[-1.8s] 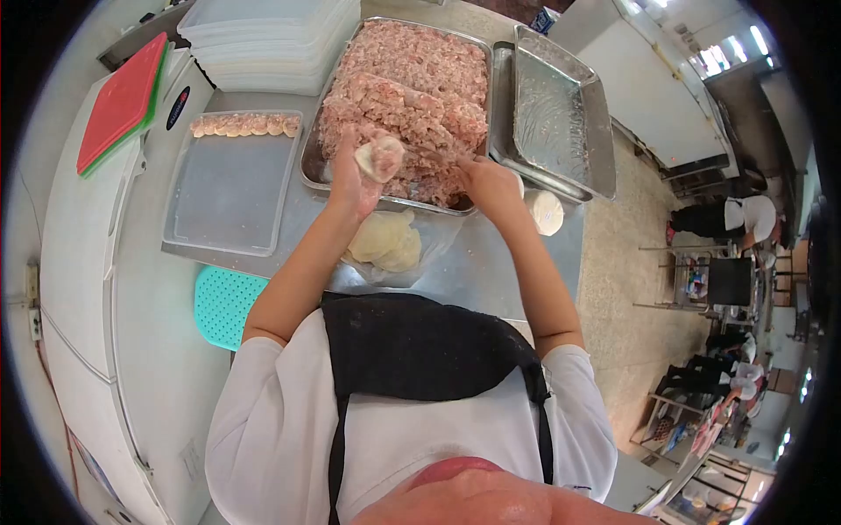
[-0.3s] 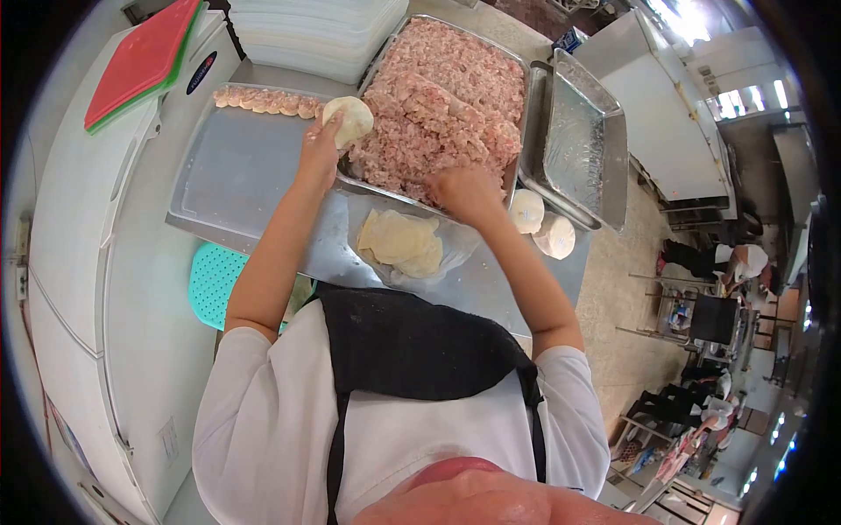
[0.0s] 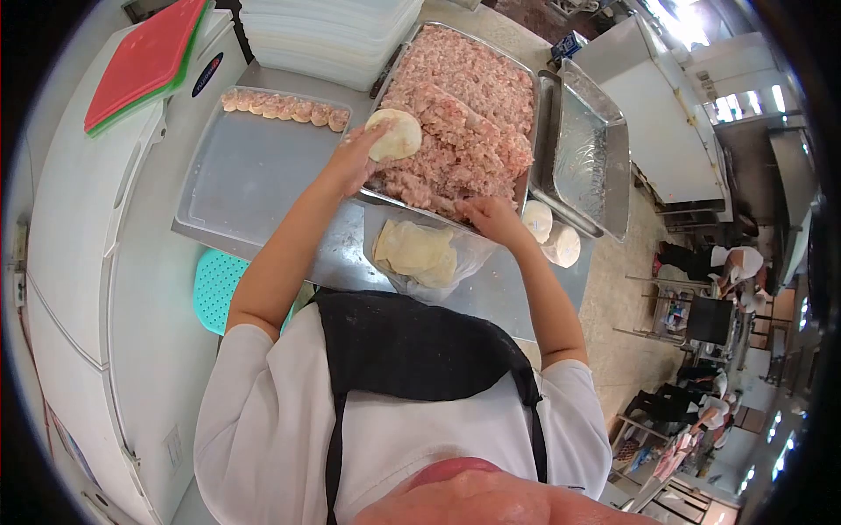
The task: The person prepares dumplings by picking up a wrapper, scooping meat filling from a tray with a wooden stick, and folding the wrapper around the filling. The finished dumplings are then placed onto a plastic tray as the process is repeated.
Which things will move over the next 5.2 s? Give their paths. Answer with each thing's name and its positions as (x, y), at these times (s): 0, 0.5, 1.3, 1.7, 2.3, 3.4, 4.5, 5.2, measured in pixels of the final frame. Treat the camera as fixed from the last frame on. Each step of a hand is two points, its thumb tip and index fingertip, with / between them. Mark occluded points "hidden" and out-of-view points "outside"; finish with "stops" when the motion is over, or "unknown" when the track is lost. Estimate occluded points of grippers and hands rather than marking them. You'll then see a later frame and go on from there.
wooden spreading stick: (447, 205) (427, 199) (447, 170) (461, 144) (460, 178) (470, 221) (379, 197) (336, 175)
round dumpling wrapper: (393, 135) (359, 120) (397, 145) (393, 120) (411, 152) (428, 199) (343, 167) (306, 143)
left hand: (387, 122)/(392, 121) (352, 107)/(360, 103) (351, 115)/(403, 117) (405, 132)/(413, 114) (422, 176)/(425, 157) (442, 232)/(462, 193) (351, 213)/(376, 171) (315, 175)/(322, 135)
right hand: (461, 204)/(467, 214) (441, 201)/(445, 208) (476, 198)/(477, 185) (498, 173)/(496, 159) (492, 197)/(492, 182) (504, 246)/(496, 225) (413, 236)/(415, 222) (365, 218)/(375, 196)

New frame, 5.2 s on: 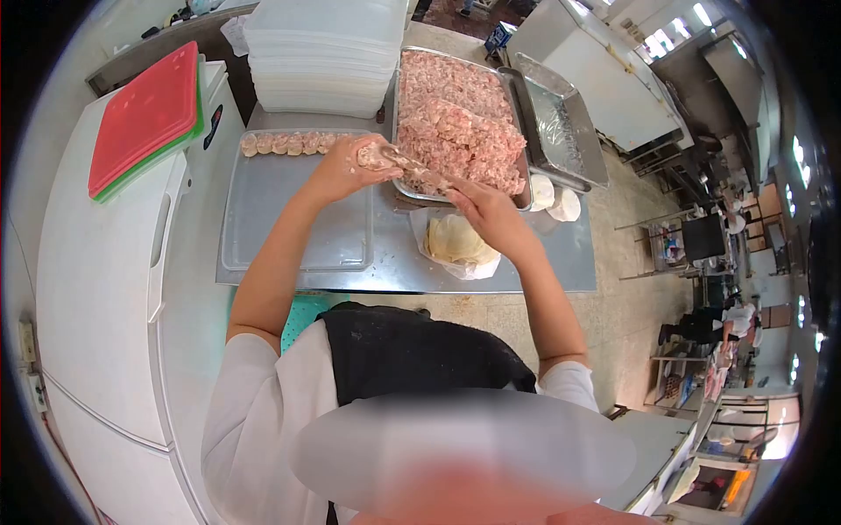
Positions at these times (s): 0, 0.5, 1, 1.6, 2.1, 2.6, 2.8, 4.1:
wooden spreading stick: (420, 172) (504, 220) (526, 227) (505, 209) (490, 196) (501, 198) (497, 194) (473, 166)
round dumpling wrapper: (373, 156) (344, 168) (362, 157) stops
round dumpling wrapper: hidden hidden hidden hidden (459, 228) (408, 206) (388, 196) (465, 149)
left hand: (394, 179)/(385, 148) (349, 182)/(345, 147) (366, 170)/(356, 129) (459, 213)/(456, 205) (450, 227)/(449, 225) (401, 198)/(392, 188) (381, 190)/(373, 181) (444, 130)/(459, 124)
right hand: (456, 198)/(454, 182) (515, 248)/(506, 242) (535, 258)/(529, 251) (513, 210)/(514, 210) (503, 198)/(502, 202) (515, 204)/(514, 206) (479, 179)/(480, 178) (488, 179)/(479, 182)

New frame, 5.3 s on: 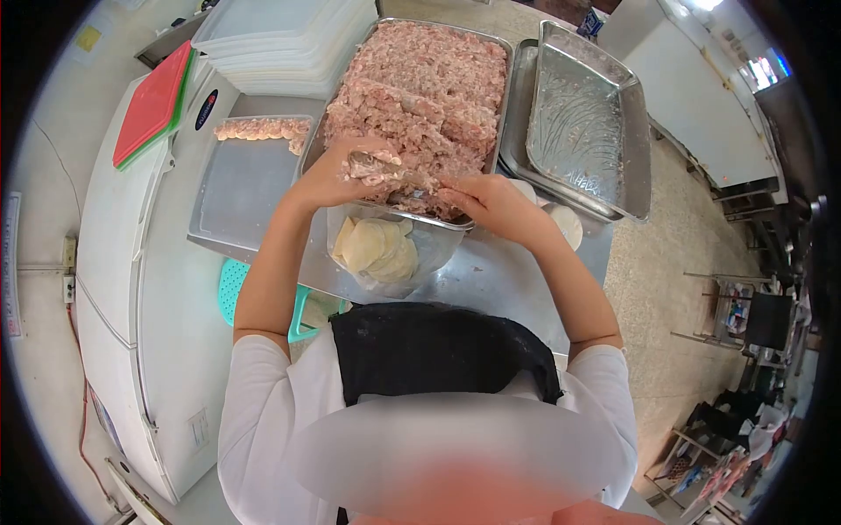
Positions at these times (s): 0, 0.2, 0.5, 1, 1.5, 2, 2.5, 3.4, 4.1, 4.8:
wooden spreading stick: (410, 179) (417, 154) (441, 153) (394, 172) (373, 198) (253, 201) (388, 227) (414, 208) (392, 180) (370, 152)
round dumpling wrapper: (367, 167) (367, 157) (349, 163) (358, 164) (335, 187) (235, 187) (261, 158) (284, 144) stops
round dumpling wrapper: hidden hidden hidden hidden hidden hidden hidden hidden (333, 226) (325, 152)
left hand: (382, 185)/(393, 161) (386, 168)/(387, 150) (366, 172)/(364, 143) (371, 179)/(367, 168) (344, 209)/(352, 169) (245, 205)/(246, 180) (260, 170)/(261, 152) (345, 242)/(346, 225) (311, 210)/(324, 205) (297, 133)/(328, 127)
right hand: (449, 194)/(446, 182) (457, 176)/(448, 159) (473, 173)/(473, 159) (438, 197)/(434, 179) (418, 220)/(419, 196) (277, 221)/(285, 204) (384, 271)/(394, 257) (445, 218)/(449, 218) (408, 197)/(413, 196) (381, 167)/(385, 173)

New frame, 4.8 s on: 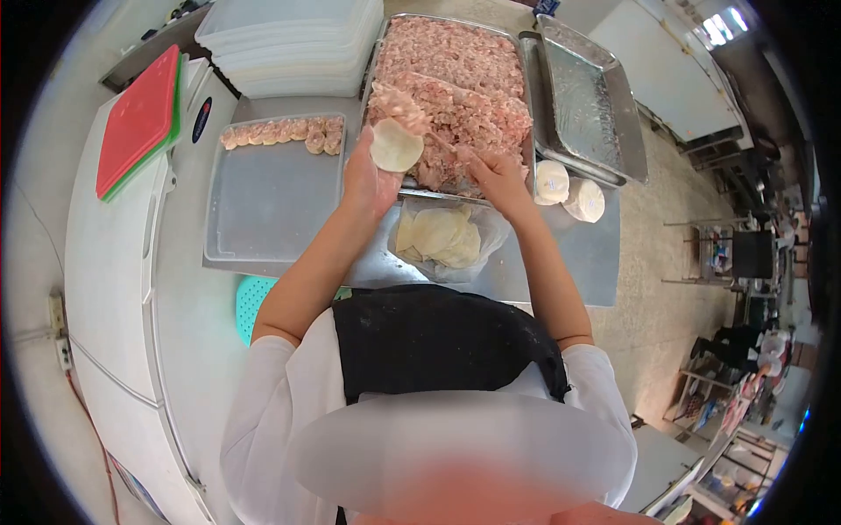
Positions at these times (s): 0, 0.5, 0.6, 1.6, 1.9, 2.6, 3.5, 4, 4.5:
wooden spreading stick: (444, 143) (450, 158) (459, 153) (486, 146) (513, 162) (437, 193) (476, 237) (629, 163) (648, 143)
round dumpling wrapper: (396, 144) (410, 136) (413, 138) (473, 139) (522, 161) (388, 199) (469, 247) (489, 212) (512, 212)
left hand: (365, 125)/(393, 120) (351, 111)/(400, 113) (350, 108)/(400, 110) (463, 152)/(447, 139) (488, 163)/(483, 146) (402, 202)/(392, 179) (452, 245)/(448, 224) (461, 207)/(455, 200) (475, 207)/(469, 194)
right hand: (463, 156)/(458, 163) (482, 181)/(484, 172) (486, 178)/(487, 163) (516, 163)/(512, 153) (552, 175)/(538, 162) (474, 218)/(468, 198) (512, 262)/(503, 239) (637, 190)/(632, 187) (661, 175)/(655, 168)

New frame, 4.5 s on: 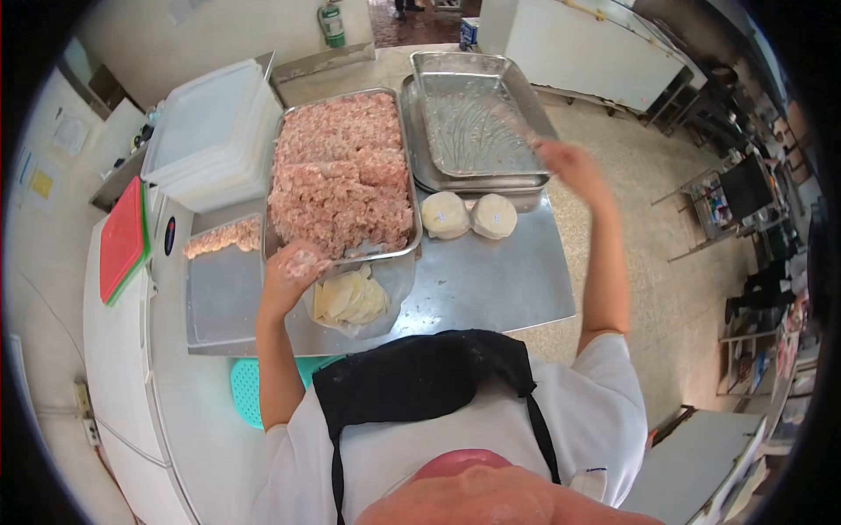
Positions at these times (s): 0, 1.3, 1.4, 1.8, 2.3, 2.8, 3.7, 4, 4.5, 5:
wooden spreading stick: (516, 126) (271, 271) (300, 271) (332, 309) (270, 448) outside outside outside outside (382, 462)
round dumpling wrapper: (304, 265) (224, 273) (230, 263) (233, 248) stops
left hand: (323, 267)/(314, 258) (228, 290)/(225, 278) (233, 276)/(227, 262) (235, 254)/(218, 234) (271, 491)/(259, 471) outside outside outside outside (304, 488)/(299, 462)
right hand: (545, 152)/(539, 148) (283, 284)/(290, 269) (314, 292)/(320, 279) (346, 344)/(351, 330) (298, 467)/(294, 455) outside outside outside outside (410, 486)/(410, 470)

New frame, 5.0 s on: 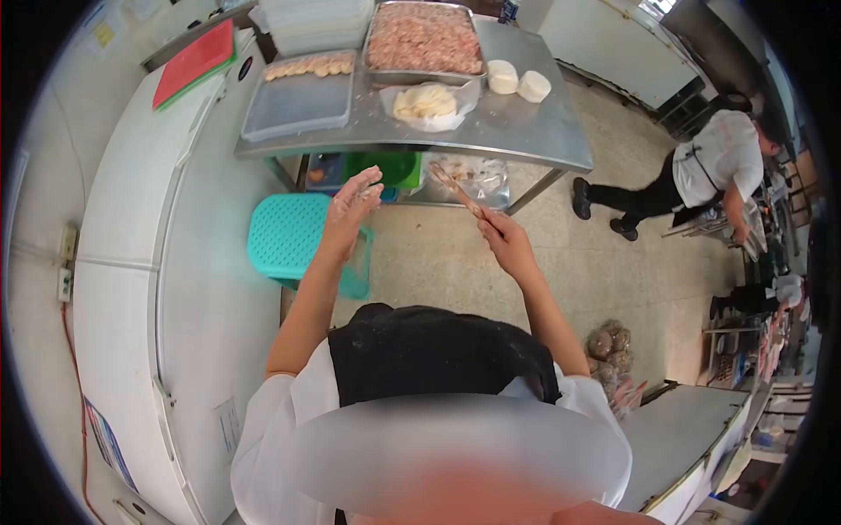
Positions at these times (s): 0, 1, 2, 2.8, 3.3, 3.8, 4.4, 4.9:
wooden spreading stick: (457, 190) (486, 67) (458, 69) (430, 56) (411, 47) (452, 40) (464, 22) (455, 45)
round dumpling wrapper: hidden hidden (389, 54) (336, 66) (360, 54) (411, 41) (429, 14) (437, 36)
left hand: (375, 191)/(376, 170) (434, 90)/(435, 88) (384, 46)/(383, 45) (328, 59)/(331, 58) (351, 48)/(354, 46) (389, 27)/(403, 26) (440, 17)/(434, 14) (444, 41)/(445, 34)
right hand: (481, 223)/(480, 210) (511, 73)/(517, 79) (480, 72)/(481, 73) (407, 43)/(412, 48) (423, 46)/(430, 54) (470, 49)/(468, 48) (485, 32)/(478, 34) (477, 46)/(467, 47)

